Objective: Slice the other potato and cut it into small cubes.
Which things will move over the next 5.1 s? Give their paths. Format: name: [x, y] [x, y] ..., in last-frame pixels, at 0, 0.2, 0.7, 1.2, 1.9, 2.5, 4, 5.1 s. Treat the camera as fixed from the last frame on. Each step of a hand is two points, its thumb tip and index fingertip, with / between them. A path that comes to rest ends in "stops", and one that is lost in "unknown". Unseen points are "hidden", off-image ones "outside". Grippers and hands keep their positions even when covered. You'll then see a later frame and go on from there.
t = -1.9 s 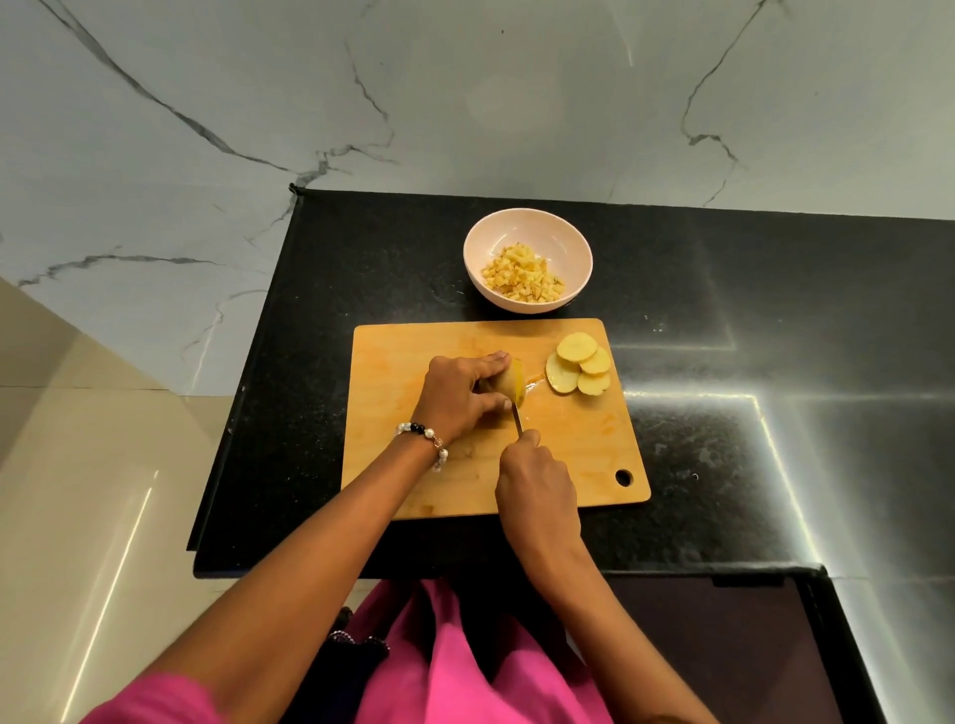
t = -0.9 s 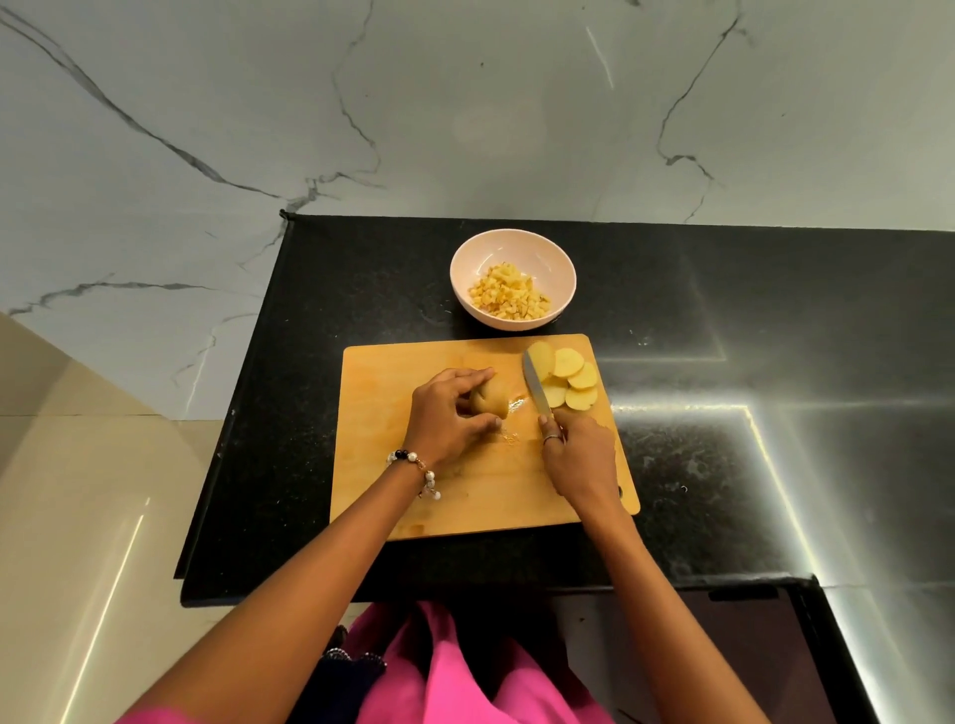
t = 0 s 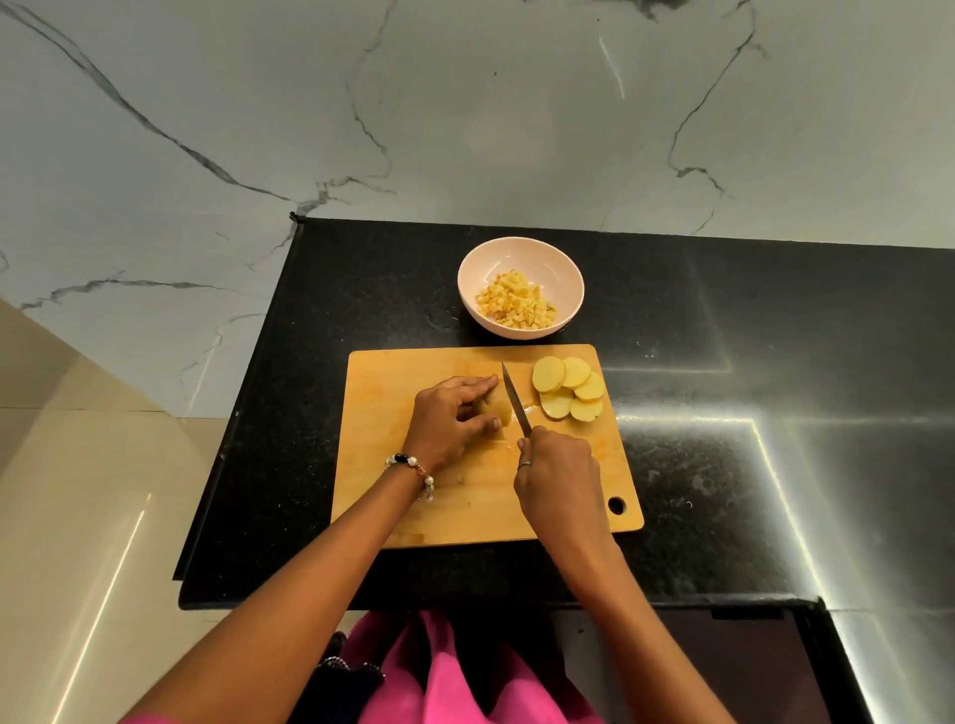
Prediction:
yellow-handled knife: [519, 409] [515, 401] [508, 394] [496, 382] [513, 448] [542, 409] [502, 429] [537, 431]
right hand: [529, 432]/[530, 443] [525, 422]/[522, 435] [510, 408]/[511, 408] [508, 410]/[502, 416] [527, 484]/[530, 469] [548, 426]/[536, 445] [510, 449]/[499, 458] [541, 458]/[548, 434]

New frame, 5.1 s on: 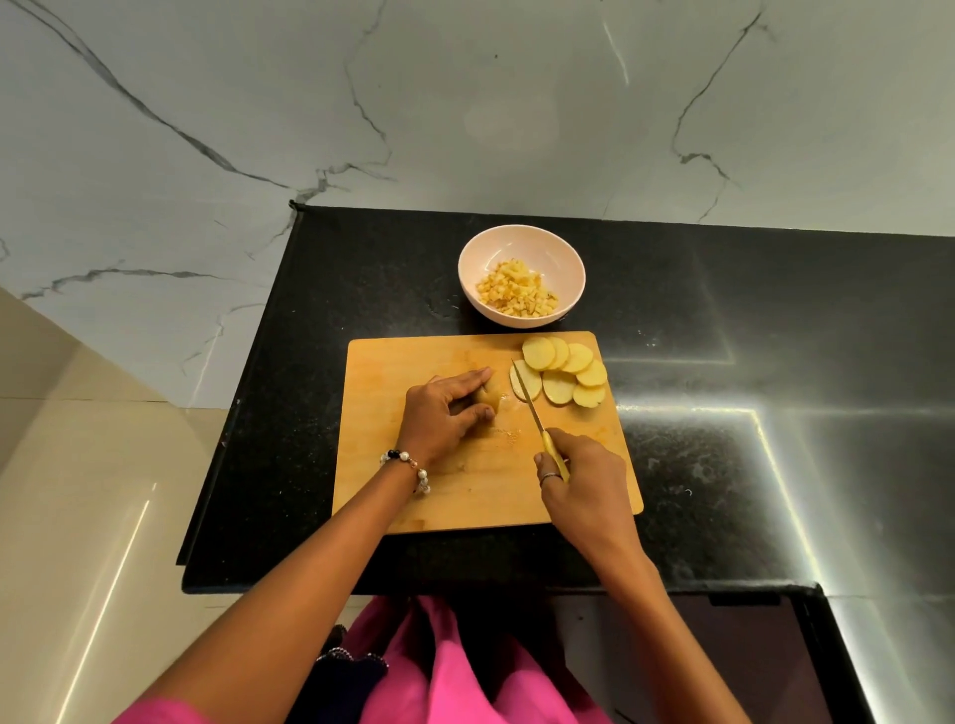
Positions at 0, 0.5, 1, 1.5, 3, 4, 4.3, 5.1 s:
yellow-handled knife: [537, 418] [507, 407] [494, 389] [493, 416] [526, 420] [500, 408] [485, 389] [497, 411]
left hand: [494, 407]/[486, 366] [491, 409]/[484, 370] [482, 405]/[482, 373] [479, 405]/[481, 376] [464, 386]/[486, 371] [482, 411]/[473, 364] stops
right hand: [541, 445]/[548, 421] [525, 435]/[527, 403] [498, 418]/[488, 412] [503, 445]/[494, 433] [536, 443]/[541, 420] [506, 432]/[507, 424] [499, 421]/[495, 407] [508, 435]/[511, 414]

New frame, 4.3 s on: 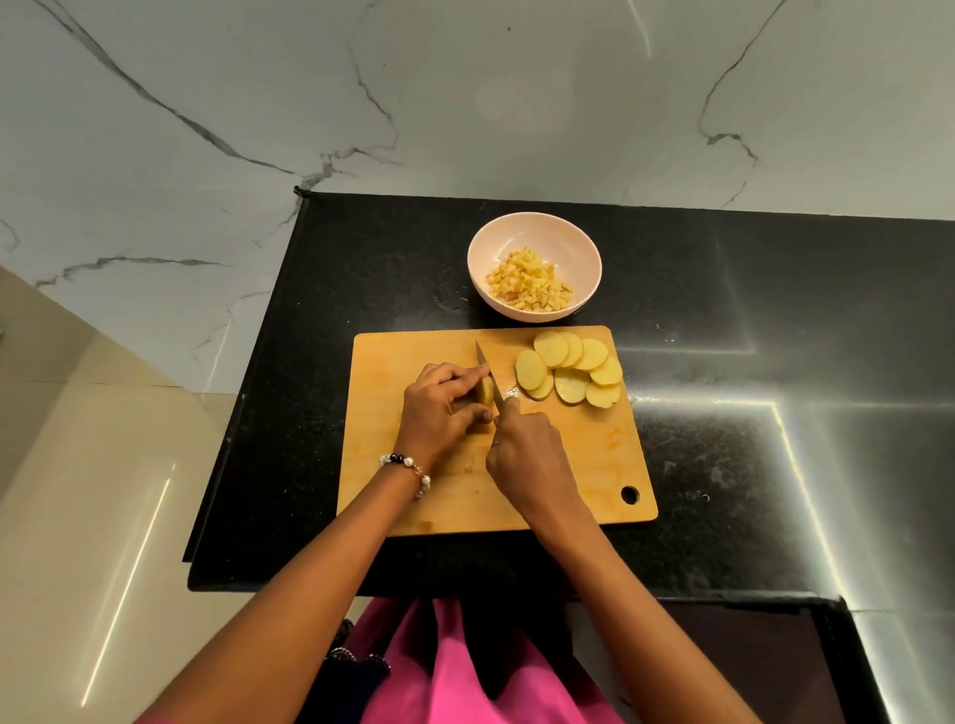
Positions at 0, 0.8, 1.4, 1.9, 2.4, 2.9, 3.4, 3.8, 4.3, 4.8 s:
yellow-handled knife: [494, 388] [506, 413] [494, 397] [485, 394] [503, 425] [530, 407] [525, 424] [490, 434] [485, 433] [477, 420]
potato: [483, 391] [482, 391] [479, 390] [481, 392] [477, 387] [479, 393] [464, 416] [453, 414] [464, 414] [465, 414]
thick potato slice: hidden hidden hidden hidden [498, 391] [518, 370] stops
left hand: [490, 411]/[483, 366] [491, 408]/[477, 363] [486, 406]/[477, 367] [481, 406]/[474, 366] [490, 405]/[472, 362] [500, 404]/[482, 364] [478, 433]/[464, 399] [467, 426]/[440, 387] [474, 426]/[466, 380] [478, 423]/[467, 385]
right hand: [508, 422]/[504, 407] [517, 439]/[521, 415] [503, 427]/[503, 415] [499, 431]/[494, 404] [526, 469]/[528, 418] [544, 436]/[547, 407] [539, 459]/[541, 431] [502, 470]/[509, 432] [497, 466]/[508, 421] [497, 470]/[498, 407]

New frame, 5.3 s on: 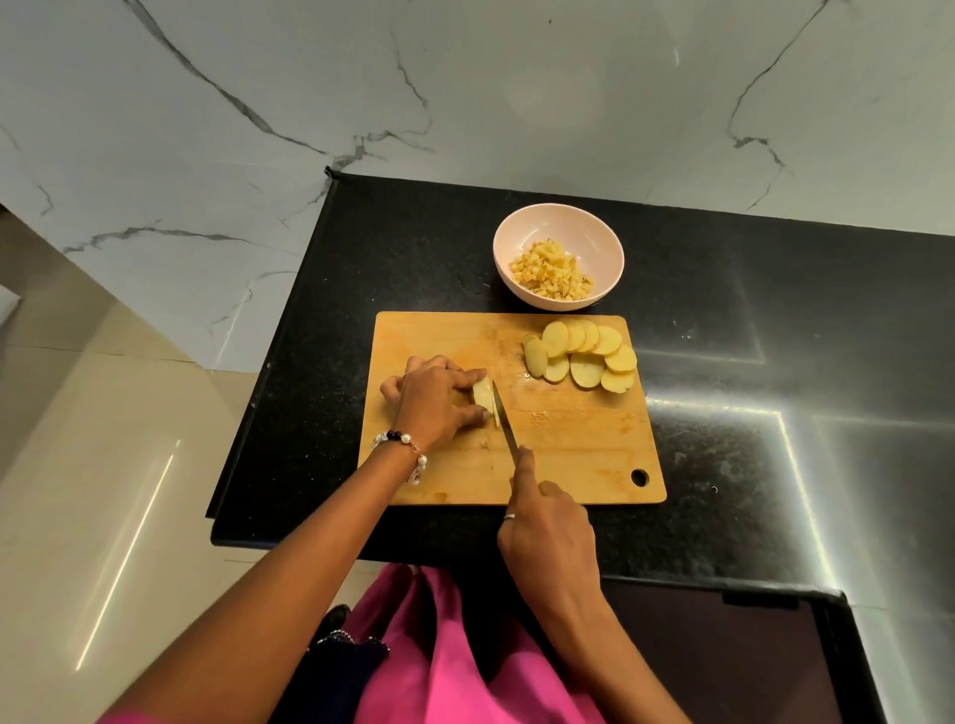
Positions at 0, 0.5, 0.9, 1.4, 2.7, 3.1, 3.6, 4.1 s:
yellow-handled knife: [507, 430] [495, 406] [500, 449] [491, 404] [546, 424] [543, 426] [523, 409] [508, 401]
left hand: [493, 405]/[484, 365] [487, 402]/[478, 368] [487, 403]/[475, 369] [477, 400]/[469, 372] [513, 402]/[476, 364] [500, 390]/[485, 363] [488, 405]/[487, 367] [496, 400]/[488, 370]
right hand: [524, 488]/[533, 423] [515, 457]/[519, 398] [509, 578]/[518, 496] [507, 453]/[509, 392] [558, 455]/[562, 420] [554, 452]/[558, 421] [536, 451]/[543, 401] [521, 448]/[531, 396]

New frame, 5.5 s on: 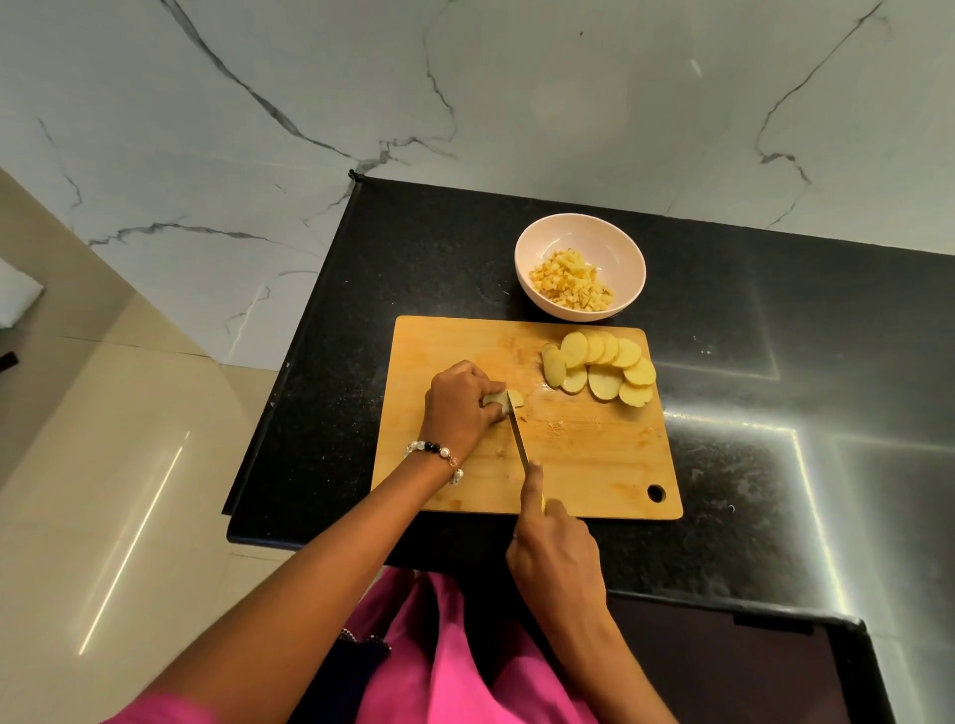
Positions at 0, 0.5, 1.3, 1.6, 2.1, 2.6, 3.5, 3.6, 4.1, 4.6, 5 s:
yellow-handled knife: [518, 437] [511, 408] [503, 408] [503, 434] [496, 411] [501, 443] [524, 400] [533, 397] [515, 414] [518, 372] [532, 403]
potato: [503, 400] [505, 402] [503, 402] [504, 402] [504, 402] [501, 402] [497, 398] [497, 398] [495, 393] [500, 356] [504, 353]
left hand: [505, 406]/[499, 379] [502, 409]/[493, 380] [491, 404]/[484, 381] [495, 401]/[486, 384] [487, 404]/[478, 387] [491, 403]/[481, 390] [435, 364]/[440, 353] [436, 364]/[439, 353] [432, 361]/[435, 350] [434, 364]/[434, 353] [441, 366]/[443, 355]
right hand: [530, 571]/[536, 490] [530, 459]/[532, 397] [523, 462]/[523, 399] [518, 498]/[522, 429] [517, 463]/[516, 401] [521, 514]/[524, 445] [531, 443]/[539, 406] [546, 441]/[550, 410] [568, 443]/[554, 411] [569, 404]/[551, 376] [593, 428]/[569, 404]

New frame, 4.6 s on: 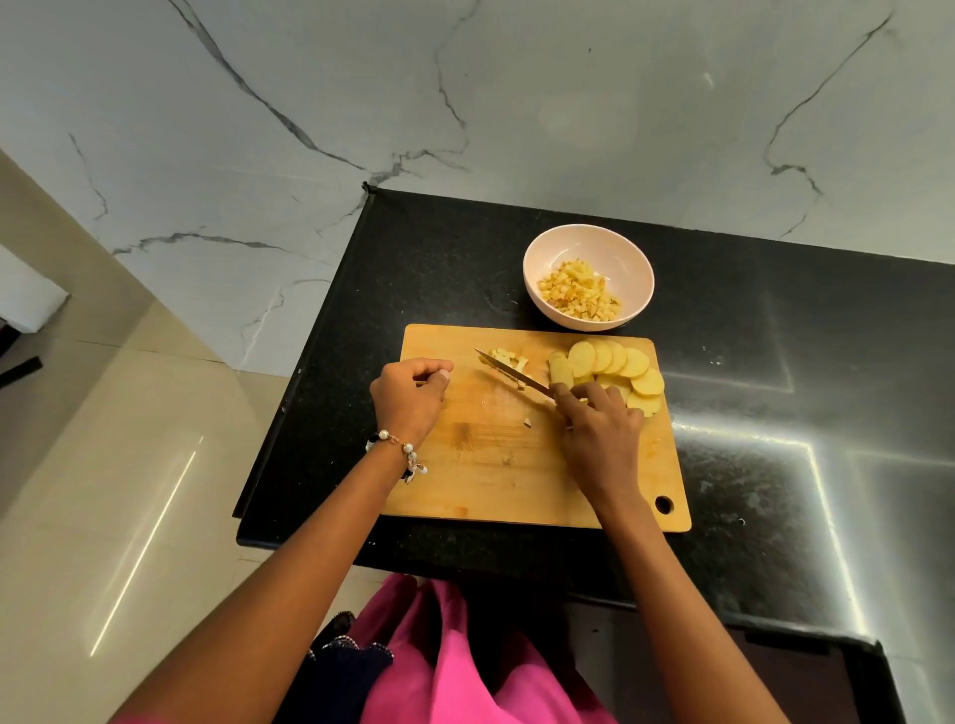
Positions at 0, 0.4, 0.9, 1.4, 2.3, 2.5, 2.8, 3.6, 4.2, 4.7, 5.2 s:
yellow-handled knife: [525, 381] [539, 411] [587, 376] [627, 400] [543, 437] [535, 435] [529, 432] [527, 437] [525, 464] [519, 434] [514, 423]
thick potato slice: [560, 370] [560, 370] [560, 370] [562, 363] [512, 413] [513, 416] [513, 419] stops
left hand: [442, 371]/[443, 361] [449, 374]/[451, 362] [541, 381]/[533, 358] [568, 368]/[561, 350] [518, 435]/[511, 391] [519, 432]/[509, 393] [521, 432]/[509, 393] [517, 433]/[506, 393] [518, 430]/[505, 396] [513, 431]/[503, 402] [510, 432]/[502, 405]
right hand: [576, 413]/[559, 385] [600, 438]/[577, 413] [611, 414]/[613, 391] [645, 440]/[650, 423] [552, 477]/[558, 447] [546, 476]/[553, 439] [544, 499]/[548, 457] [543, 491]/[539, 454] [533, 582]/[530, 525] [537, 490]/[531, 458] [532, 484]/[529, 442]

